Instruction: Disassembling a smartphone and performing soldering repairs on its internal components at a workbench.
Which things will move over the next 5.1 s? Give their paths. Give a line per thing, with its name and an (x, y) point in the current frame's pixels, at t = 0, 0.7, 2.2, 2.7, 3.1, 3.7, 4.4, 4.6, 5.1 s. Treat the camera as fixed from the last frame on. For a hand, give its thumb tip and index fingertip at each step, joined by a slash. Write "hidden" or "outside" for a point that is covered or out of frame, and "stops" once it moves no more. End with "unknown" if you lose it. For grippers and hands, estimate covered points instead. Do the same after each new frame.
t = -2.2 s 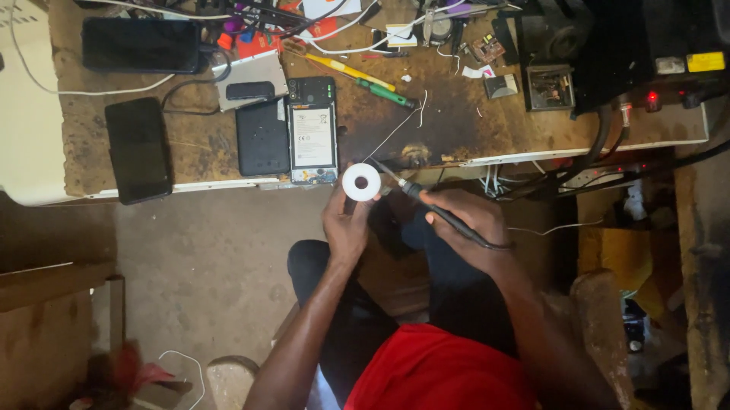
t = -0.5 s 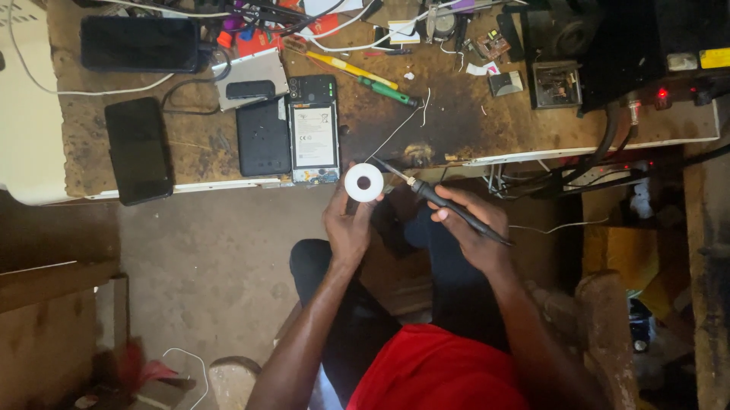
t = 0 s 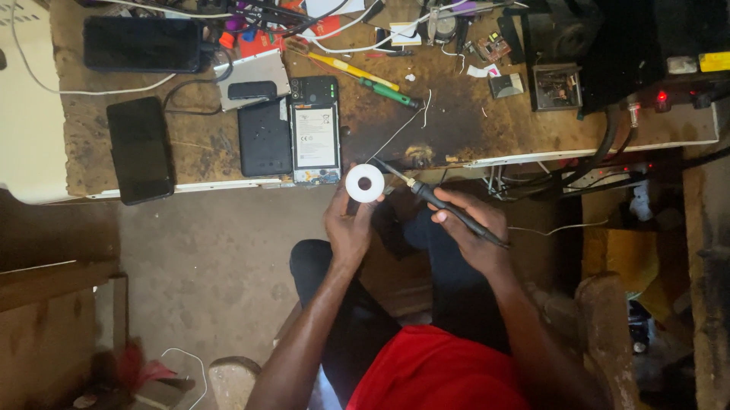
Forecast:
black-handled soldering iron: (431, 197) (433, 189) (435, 187) (438, 183) (446, 185) (719, 169) outside outside outside
right hand: (440, 209)/(437, 190) (433, 198)/(430, 180) (431, 196)/(425, 176) (434, 192)/(430, 173) (451, 198)/(448, 178) (637, 172)/(661, 163) (660, 117)/(682, 112) (665, 115)/(681, 112) (660, 109)/(682, 109)

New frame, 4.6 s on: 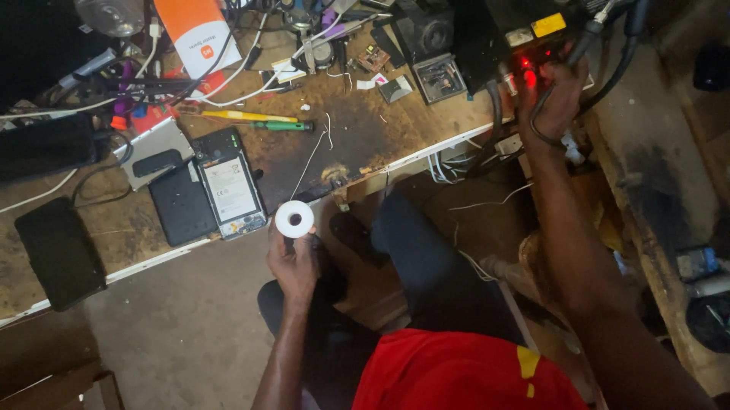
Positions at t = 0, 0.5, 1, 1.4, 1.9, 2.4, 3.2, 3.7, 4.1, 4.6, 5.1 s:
black-handled soldering iron: (579, 49) (585, 46) (586, 60) (445, 169) (390, 196) (368, 200) (366, 205) (361, 206) (355, 210) stops
right hand: (534, 73)/(545, 67) (529, 69)/(546, 64) (547, 86)/(557, 73) (451, 198)/(455, 159) (413, 208)/(401, 187) (378, 203)/(373, 192) (374, 210)/(370, 197) (368, 210)/(365, 197) (358, 217)/(357, 203) stops

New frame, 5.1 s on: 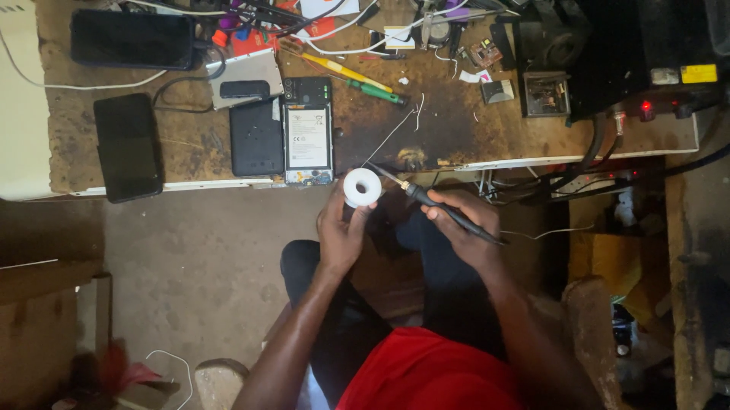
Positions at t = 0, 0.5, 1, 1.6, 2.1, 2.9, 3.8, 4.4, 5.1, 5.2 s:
white solder wire spool: (362, 188) (364, 188) (363, 189) (363, 188) (213, 189) (193, 170) stops
black-handled soldering iron: (428, 200) (431, 200) (431, 200) (431, 199) (467, 196) (446, 200) (286, 245) (304, 246) stops
left hand: (369, 202)/(352, 173) (370, 203)/(351, 173) (370, 203)/(351, 173) (369, 204)/(352, 175) (235, 199)/(201, 195) (225, 184)/(160, 186) (308, 242)/(325, 252) (325, 244)/(336, 249) stops
right hand: (431, 207)/(431, 193) (435, 210)/(434, 196) (435, 209)/(434, 194) (436, 209)/(434, 194) (482, 208)/(478, 190) (480, 216)/(453, 191) (357, 311)/(363, 316) (222, 124)/(222, 117) (215, 141)/(213, 122) (212, 144)/(211, 124)

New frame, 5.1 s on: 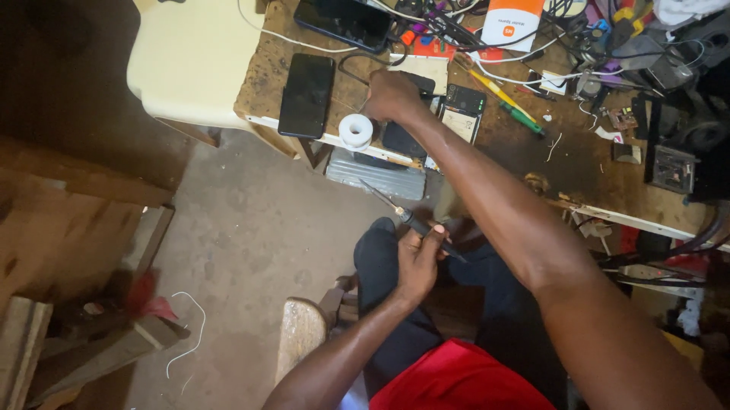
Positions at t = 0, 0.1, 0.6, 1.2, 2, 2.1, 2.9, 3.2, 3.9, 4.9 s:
black-handled soldering iron: (416, 224) (416, 224) (415, 224) (473, 250) (495, 242) (497, 244) (501, 241) stops
small razor blade: hidden hidden (376, 82) (556, 150) (539, 183) (543, 185) (544, 181) (546, 179) (539, 183) (540, 184)
left hand: (439, 226)/(446, 236) (438, 227)/(445, 235) (438, 226)/(444, 236) (482, 260)/(487, 262) (500, 239)/(505, 248) (503, 241)/(506, 249) (512, 244)/(507, 246) (513, 244)/(508, 245) (507, 240)/(510, 240) (499, 232)/(512, 238)
right hand: (370, 115)/(372, 100) (367, 116)/(372, 101) (373, 95)/(372, 96) (563, 150)/(564, 144) (546, 182)/(544, 180) (549, 182)/(547, 179) (550, 176)/(550, 176) (553, 174)/(552, 175) (544, 181)/(546, 179) (544, 181)/(545, 180)

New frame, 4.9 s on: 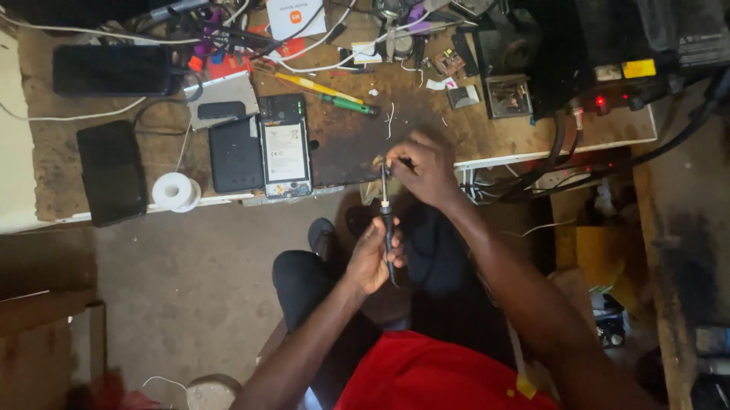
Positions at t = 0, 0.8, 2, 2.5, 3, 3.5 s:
black-handled soldering iron: (387, 225) (386, 225) (382, 226) (381, 227) (388, 228) (387, 245)
left hand: (381, 221)/(396, 221) (383, 223)/(396, 224) (375, 221)/(394, 220) (374, 222)/(392, 221) (383, 229)/(397, 223) (381, 248)/(391, 241)
right hand: (391, 162)/(391, 161) (394, 160)/(390, 158) (395, 159)/(393, 160) (395, 153)/(393, 156) (498, 177)/(501, 170) (692, 251)/(689, 243)

